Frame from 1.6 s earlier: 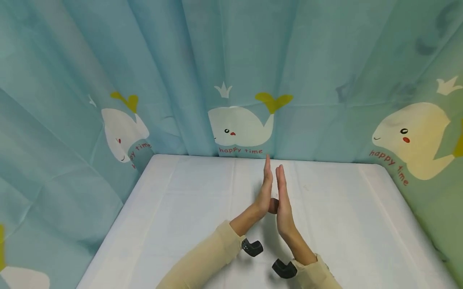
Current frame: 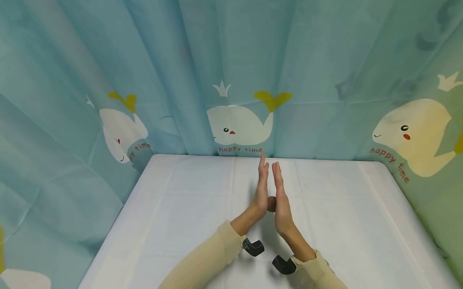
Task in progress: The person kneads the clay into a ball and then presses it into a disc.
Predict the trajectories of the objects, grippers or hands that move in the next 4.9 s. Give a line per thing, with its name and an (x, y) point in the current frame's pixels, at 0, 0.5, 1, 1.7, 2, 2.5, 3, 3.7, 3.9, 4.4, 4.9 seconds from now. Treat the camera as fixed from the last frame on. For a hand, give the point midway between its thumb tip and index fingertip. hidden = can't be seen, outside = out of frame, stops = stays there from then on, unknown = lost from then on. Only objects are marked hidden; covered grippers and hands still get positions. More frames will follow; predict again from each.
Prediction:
brown lump of clay: (272, 204) (273, 200) (274, 200) (278, 198) (270, 200) (278, 197) (278, 197) (278, 198) (275, 199) stops
left hand: (263, 162) (262, 159) (266, 163) (270, 165) (262, 157) (269, 163) (271, 167) (273, 167) (268, 162) stops
right hand: (279, 174) (281, 167) (281, 162) (287, 162) (279, 173) (287, 165) (286, 160) (285, 162) (284, 167) (277, 170) (280, 163)

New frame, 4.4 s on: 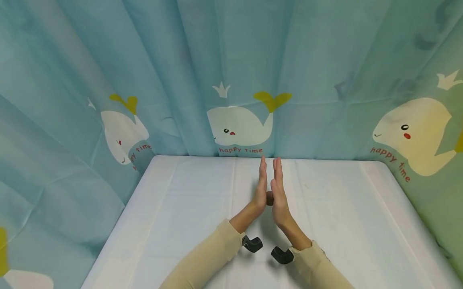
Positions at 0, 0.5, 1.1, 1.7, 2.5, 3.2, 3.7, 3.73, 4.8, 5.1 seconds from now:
brown lump of clay: (270, 198) (273, 197) (272, 196) (285, 193) hidden hidden hidden hidden hidden hidden
left hand: (263, 161) (265, 162) (262, 163) (265, 167) (248, 170) (238, 171) (236, 171) (236, 171) (229, 165) (227, 164)
right hand: (277, 170) (279, 163) (285, 165) (296, 161) (300, 158) (299, 164) (297, 170) (297, 170) (294, 173) (293, 173)

